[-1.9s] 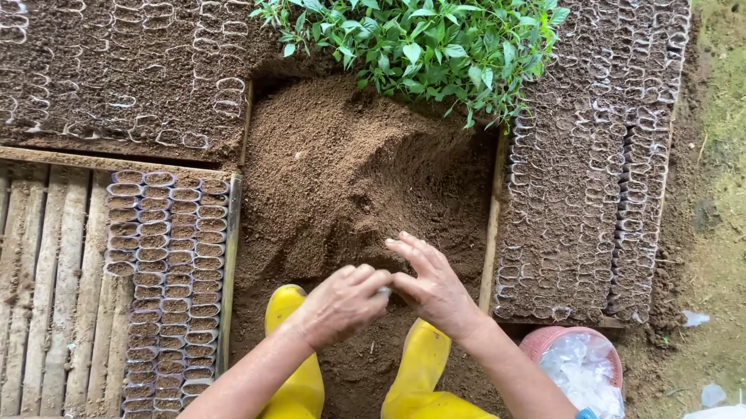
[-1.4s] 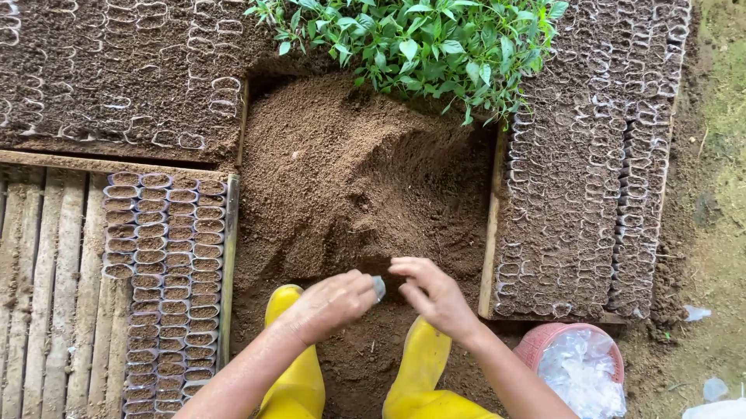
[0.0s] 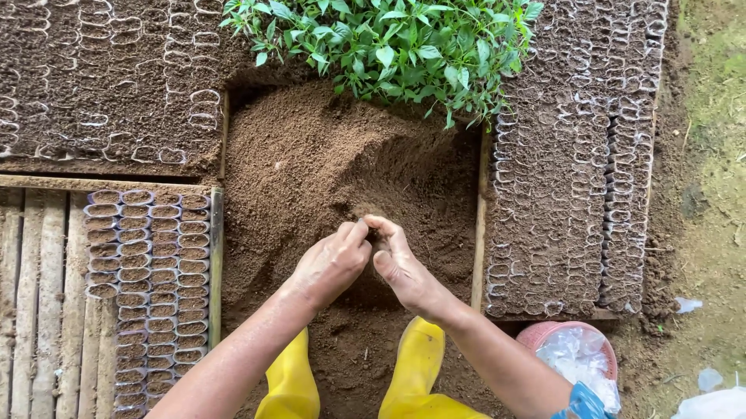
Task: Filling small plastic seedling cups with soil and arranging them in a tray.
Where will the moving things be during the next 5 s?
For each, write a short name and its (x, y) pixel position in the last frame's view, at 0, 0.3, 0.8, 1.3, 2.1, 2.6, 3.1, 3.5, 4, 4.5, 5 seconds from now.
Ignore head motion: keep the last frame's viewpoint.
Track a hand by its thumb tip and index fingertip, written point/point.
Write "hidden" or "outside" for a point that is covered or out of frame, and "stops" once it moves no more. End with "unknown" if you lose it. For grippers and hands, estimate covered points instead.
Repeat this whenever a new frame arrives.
small translucent plastic seedling cup: (368, 236) (362, 231) (362, 230) (361, 230) (359, 228) (355, 228) (360, 244) (353, 243) (357, 269) (350, 259) (354, 256)
left hand: (356, 245)/(357, 251) (350, 242)/(351, 246) (347, 241)/(349, 248) (350, 243)/(352, 248) (346, 239)/(349, 247) (346, 240)/(346, 246) (359, 241)/(347, 245) (362, 263)/(364, 231) (367, 287)/(372, 253) (360, 277)/(363, 245) (364, 274)/(365, 240)
right hand: (377, 250)/(366, 216) (414, 203)/(396, 196) (400, 211)/(382, 213) (373, 226)/(365, 216) (387, 247)/(380, 226) (385, 234)/(353, 217) (370, 244)/(370, 238) (370, 254)/(360, 244) (392, 279)/(357, 272) (396, 246)/(395, 211) (386, 246)/(379, 238)

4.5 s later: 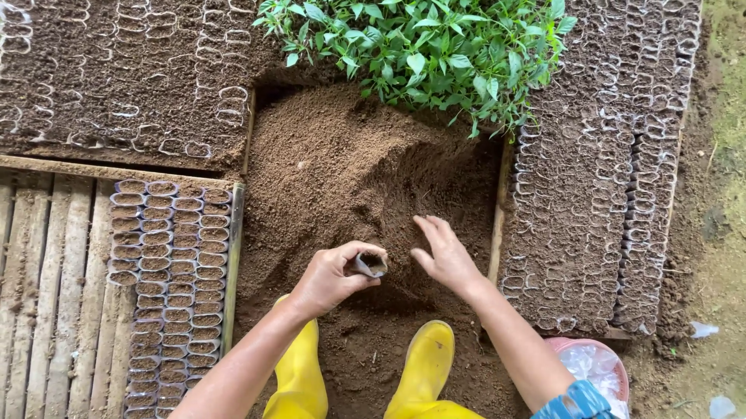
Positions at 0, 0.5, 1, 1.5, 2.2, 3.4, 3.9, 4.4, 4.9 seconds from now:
small translucent plastic seedling cup: (371, 264) (375, 262) (370, 269) (382, 277) (380, 285) (370, 290) (375, 267) (380, 269) (382, 277)
left hand: (379, 283)/(384, 252) (383, 281)/(386, 246) (378, 288)/(384, 252) (377, 290)/(393, 251) (370, 286)/(390, 271) (383, 311)/(392, 278) (389, 275)/(392, 249) (395, 287)/(396, 255) (394, 298)/(400, 264)
right hand: (413, 253)/(414, 218) (409, 254)/(402, 246) (409, 278)/(383, 267) (393, 288)/(392, 285) (416, 285)/(382, 275) (416, 293)/(369, 286) (398, 261)/(394, 237) (404, 264)/(392, 258) (420, 280)/(377, 269)

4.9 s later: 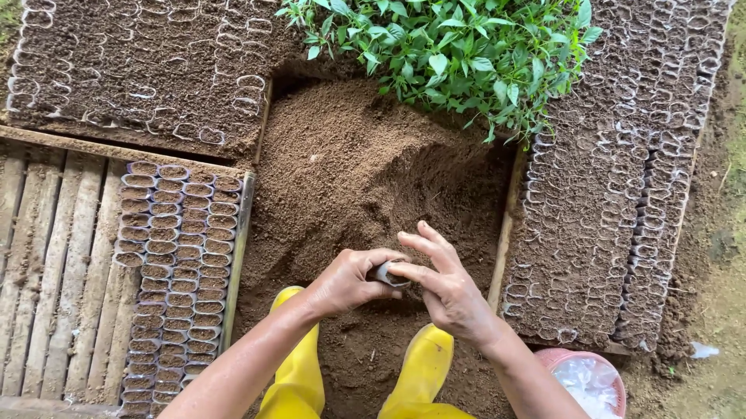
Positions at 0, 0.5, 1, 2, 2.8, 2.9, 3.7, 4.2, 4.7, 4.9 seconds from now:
small translucent plastic seedling cup: (392, 274) (378, 273) (381, 255) (378, 287) (379, 306) (381, 283) (384, 258) (384, 266) (384, 271) (383, 279)
left hand: (402, 295)/(409, 262) (385, 293)/(394, 261) (393, 274)/(396, 242) (392, 303)/(402, 284) (372, 306)/(398, 295) (380, 302)/(396, 280) (391, 280)/(396, 246) (392, 289)/(401, 258) (388, 291)/(400, 265) (391, 300)/(400, 281)
right hand: (430, 279)/(389, 265) (428, 272)/(384, 255) (414, 244)/(405, 229) (416, 295)/(372, 280) (394, 291)/(384, 286) (402, 239)/(381, 226) (409, 257)/(398, 251) (425, 279)/(383, 261) (426, 279)/(401, 247) (427, 292)/(384, 268)

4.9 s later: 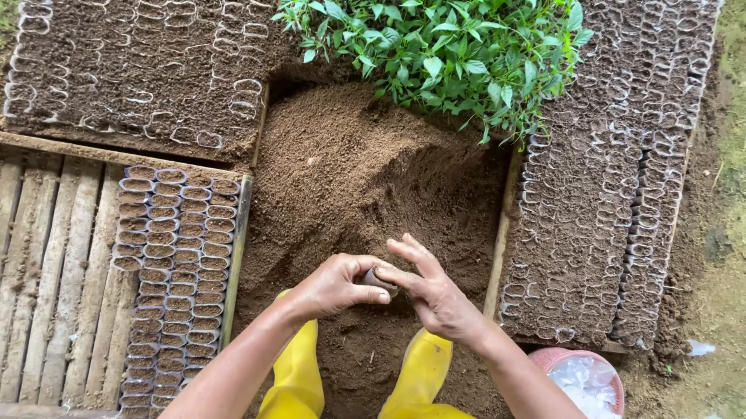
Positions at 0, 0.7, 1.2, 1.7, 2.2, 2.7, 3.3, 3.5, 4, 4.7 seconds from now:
small translucent plastic seedling cup: (380, 280) (375, 265) (381, 269) (380, 287) (382, 274) (386, 285) (379, 286) (377, 300) (365, 301) (271, 331)
left hand: (388, 301)/(397, 282) (383, 284)/(390, 252) (390, 291)/(398, 259) (387, 299)/(396, 280) (390, 289)/(394, 260) (392, 300)/(400, 277) (389, 299)/(402, 277) (369, 284)/(403, 285) (370, 313)/(376, 289) (286, 341)/(298, 323)
right hand: (424, 293)/(381, 270) (428, 261)/(424, 240) (415, 264)/(396, 250) (414, 305)/(376, 280) (422, 264)/(414, 245) (419, 284)/(388, 274) (398, 297)/(388, 286) (399, 307)/(396, 304) (398, 306)/(373, 284) (339, 341)/(304, 314)

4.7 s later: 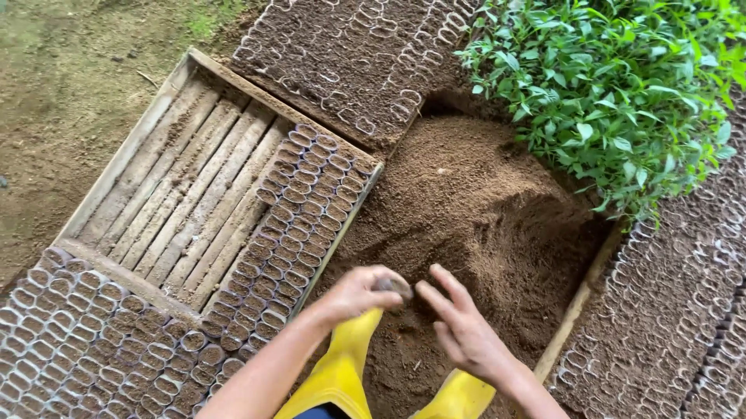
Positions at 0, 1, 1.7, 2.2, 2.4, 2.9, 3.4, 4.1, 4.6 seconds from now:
small translucent plastic seedling cup: (392, 287) (242, 215) (259, 206) (256, 206) (259, 203) stops
left hand: (400, 301)/(410, 291) (247, 214)/(235, 204) (263, 211)/(254, 197) (267, 206)/(256, 198) (270, 204)/(256, 194) (273, 203)/(259, 192) (215, 238)/(216, 224) (355, 246)/(366, 232) (443, 305)/(468, 298)
right hand: (441, 321)/(421, 285) (467, 322)/(452, 292) (467, 327)/(452, 299) (466, 331)/(448, 305) (465, 330)/(448, 305) (467, 330)/(450, 304) (500, 319)/(487, 289) (534, 360)/(529, 357) outside

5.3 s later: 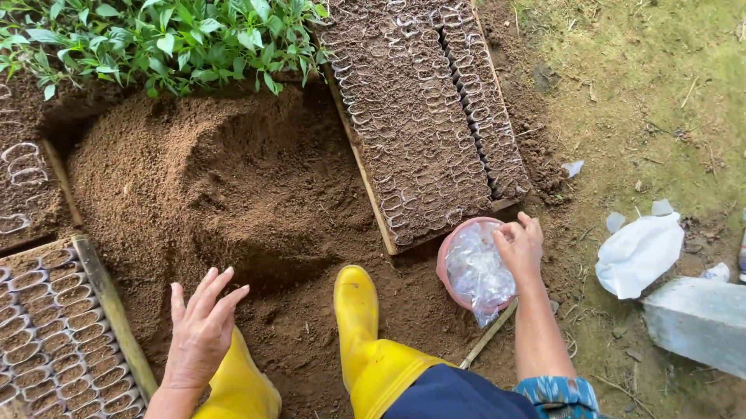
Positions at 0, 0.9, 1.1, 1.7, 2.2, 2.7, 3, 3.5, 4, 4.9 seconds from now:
small translucent plastic seedling cup: (501, 236) (273, 253) (252, 255) (241, 270) (226, 253) (225, 256) (231, 250) (240, 262) (246, 271) (244, 270)
left hand: (231, 310)/(246, 288) (267, 256)/(270, 265) (253, 260)/(253, 268) (238, 273)/(240, 276) (219, 265)/(222, 269) (241, 286)/(208, 252) (229, 266)/(222, 265) (238, 271)/(236, 271) (247, 279)/(241, 282) (240, 278)/(237, 279)
right hand: (494, 231)/(496, 235) (276, 249)/(278, 251) (267, 253)/(247, 253) (242, 269)/(243, 267) (232, 265)/(228, 257) (241, 266)/(243, 266) (232, 273)/(217, 255) (255, 262)/(254, 261) (251, 275)/(231, 272) (258, 271)/(254, 267)

